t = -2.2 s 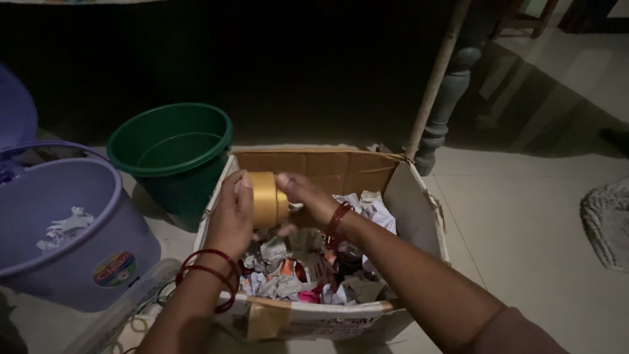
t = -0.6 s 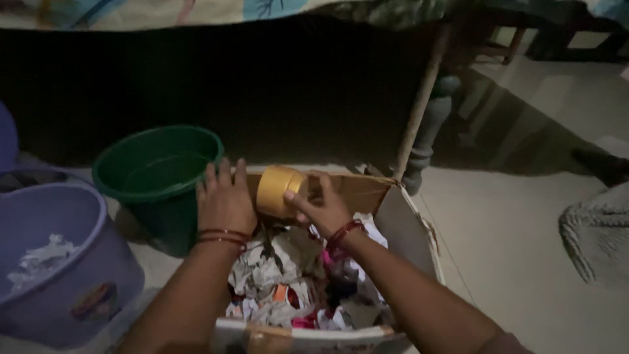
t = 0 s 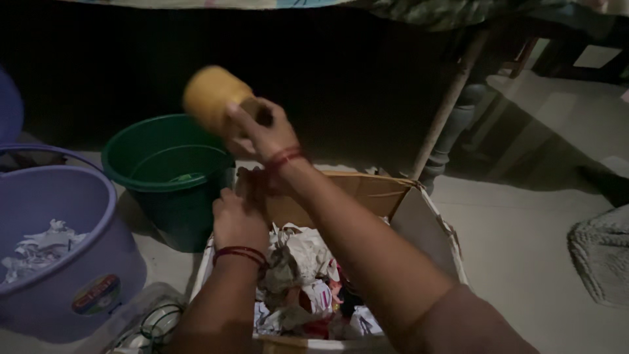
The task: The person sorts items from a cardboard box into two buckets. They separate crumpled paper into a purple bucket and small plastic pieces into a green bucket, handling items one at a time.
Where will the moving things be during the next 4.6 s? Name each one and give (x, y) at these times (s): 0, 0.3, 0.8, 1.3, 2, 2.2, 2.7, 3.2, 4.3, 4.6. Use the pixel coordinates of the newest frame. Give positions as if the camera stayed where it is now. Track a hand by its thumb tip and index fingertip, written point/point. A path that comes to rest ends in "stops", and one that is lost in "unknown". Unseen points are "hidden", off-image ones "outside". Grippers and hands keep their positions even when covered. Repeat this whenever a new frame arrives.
crumpled beige paper: (305, 252) (305, 252) (305, 252) (305, 252) (305, 252) (305, 252) (305, 252) (305, 252) (310, 285) (314, 191)
left hand: (253, 208)/(250, 185) (251, 216)/(240, 200) (249, 205)/(245, 169) (253, 207)/(248, 170) (251, 206)/(242, 171) (250, 206)/(242, 173) (254, 212)/(242, 175) (255, 207)/(241, 171) (255, 205)/(244, 174) (291, 194)/(279, 168)
right hand: (231, 116)/(265, 103) (252, 157)/(266, 130) (298, 223)/(299, 218) (357, 250)/(354, 239) (350, 231)/(338, 220) (351, 231)/(336, 215) (328, 268)/(329, 258) (312, 271)/(305, 261) (307, 267)/(298, 256) (326, 178)/(326, 167)

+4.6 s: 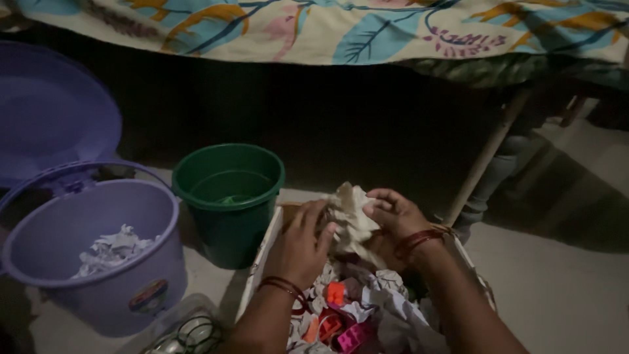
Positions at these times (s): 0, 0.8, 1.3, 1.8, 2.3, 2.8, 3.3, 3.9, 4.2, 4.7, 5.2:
crumpled beige paper: (354, 221) (314, 219) (298, 230) (303, 230) (297, 232) (301, 234) (296, 230) (147, 193) (130, 215) (99, 256) (99, 256)
left hand: (334, 221)/(325, 196) (289, 189)/(313, 191) (296, 213)/(300, 211) (281, 196)/(292, 219) (293, 204)/(305, 204) (308, 213)/(310, 214) (288, 192)/(297, 213) (110, 165)/(99, 198) (79, 166)/(17, 207) (241, 172)/(215, 145) (326, 211)/(316, 178)
right hand: (365, 210)/(366, 200) (329, 221)/(331, 214) (306, 237)/(310, 208) (303, 243)/(311, 211) (311, 242)/(310, 235) (322, 229)/(323, 220) (328, 210)/(335, 207) (269, 180)/(275, 173) (161, 184)/(165, 150) (285, 199)/(284, 173) (351, 197)/(354, 184)

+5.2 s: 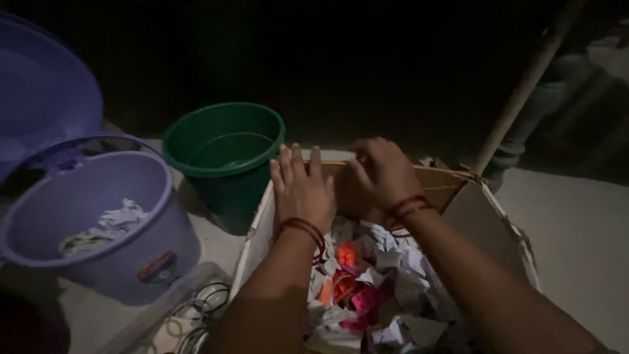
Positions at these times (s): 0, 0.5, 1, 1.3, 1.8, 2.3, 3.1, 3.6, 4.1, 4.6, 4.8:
thin silver bangle: hidden hidden hidden hidden hidden hidden (362, 200) (376, 204) (349, 197) (341, 186) (322, 181)
orange plastic block: (347, 256) (347, 256) (347, 256) (347, 256) (347, 256) (347, 256) (351, 201) (352, 205) (330, 274) stops
pink plastic block: (366, 300) (366, 300) hidden hidden hidden hidden (373, 230) (374, 224) (348, 255) stops
left hand: (326, 177)/(311, 140) (311, 181)/(307, 148) (309, 185)/(306, 150) (309, 182)/(307, 149) (306, 186)/(304, 152) (308, 186)/(306, 153) (340, 196)/(335, 167) (359, 209)/(346, 190) (337, 190)/(335, 189) (325, 180)/(327, 176) (302, 172)/(305, 166)
right hand: (353, 159)/(355, 143) (338, 228)/(341, 209) (332, 282)/(321, 274) (346, 298)/(333, 291) (343, 307)/(331, 301) (346, 310)/(334, 305) (366, 220)/(365, 202) (372, 217)/(371, 203) (358, 200)/(363, 195) (360, 188)/(356, 181) (345, 179)/(344, 171)

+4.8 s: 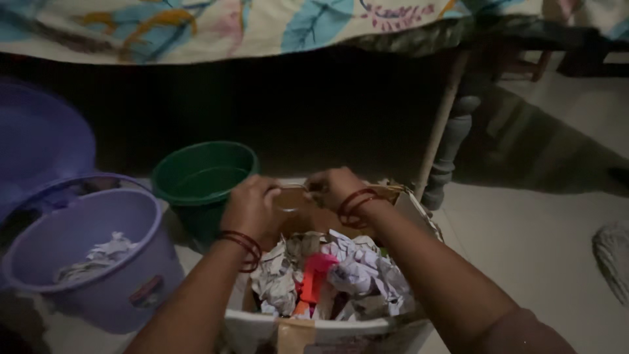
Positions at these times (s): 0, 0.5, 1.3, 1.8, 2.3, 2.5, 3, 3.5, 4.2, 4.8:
thin silver bangle: (291, 198) (161, 256) (157, 325) (170, 330) hidden hidden hidden hidden hidden hidden
left hand: (274, 191)/(276, 186) (132, 267)/(134, 259) (139, 329)/(141, 323) (144, 334)/(146, 321) (144, 322)/(144, 311) (148, 273)/(148, 259) (311, 222)/(302, 180) (308, 229)/(306, 187) unknown
right hand: (309, 195)/(308, 189) (192, 243)/(183, 238) (179, 308)/(184, 305) (193, 320)/(200, 314) (155, 272)/(149, 264) (225, 227)/(223, 223) (328, 206)/(321, 192) (351, 243)/(338, 228) (363, 264)/(359, 256) (356, 237)/(360, 237)

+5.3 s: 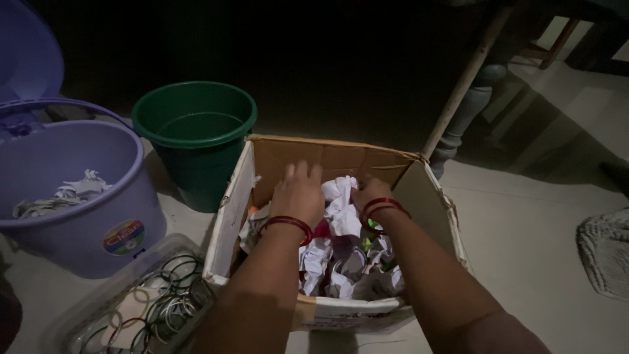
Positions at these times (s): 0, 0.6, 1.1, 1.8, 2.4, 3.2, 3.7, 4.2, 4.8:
crumpled white paper: (341, 205) (340, 210) (331, 196) (336, 206) (340, 209) (333, 195) (334, 192) (327, 175) (334, 173)
left hand: (314, 189)/(314, 174) (337, 193)/(320, 175) (309, 205)/(313, 178) (318, 198)/(314, 185) (327, 190)/(325, 187) (316, 197)/(312, 179) (312, 179)/(303, 181) (318, 204)/(310, 181) (320, 197)/(315, 187)
right hand: (352, 189)/(360, 184) (343, 184)/(353, 174) (342, 193)/(353, 172) (327, 182)/(324, 188) (331, 182)/(336, 185) (325, 194)/(324, 189) (349, 168)/(355, 164) (333, 165)/(329, 168) (329, 179)/(330, 167)

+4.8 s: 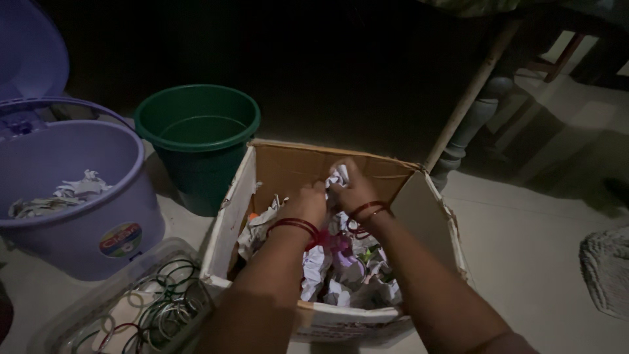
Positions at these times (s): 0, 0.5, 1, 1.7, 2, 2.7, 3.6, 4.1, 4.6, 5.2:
crumpled white paper: (337, 179) (331, 179) hidden hidden hidden (338, 165) (207, 168) (187, 162) (156, 162) (119, 152)
small white paper wad: hidden hidden hidden hidden hidden (247, 164) (55, 181) (38, 183) (8, 198) (3, 192)
left hand: (322, 202)/(318, 192) (316, 205)/(320, 199) (329, 189)/(314, 205) (309, 200)/(307, 184) (313, 182)/(312, 183) (250, 188)/(246, 154) (69, 198)/(50, 161) (54, 198)/(33, 164) (22, 213)/outside (19, 204)/outside
right hand: (332, 185)/(333, 173) (327, 190)/(321, 179) (331, 174)/(349, 203) (345, 171)/(348, 178) (349, 167)/(357, 169) (338, 180)/(339, 155) (200, 192)/(191, 152) (181, 186)/(175, 148) (149, 186)/(154, 147) (103, 176)/(123, 138)

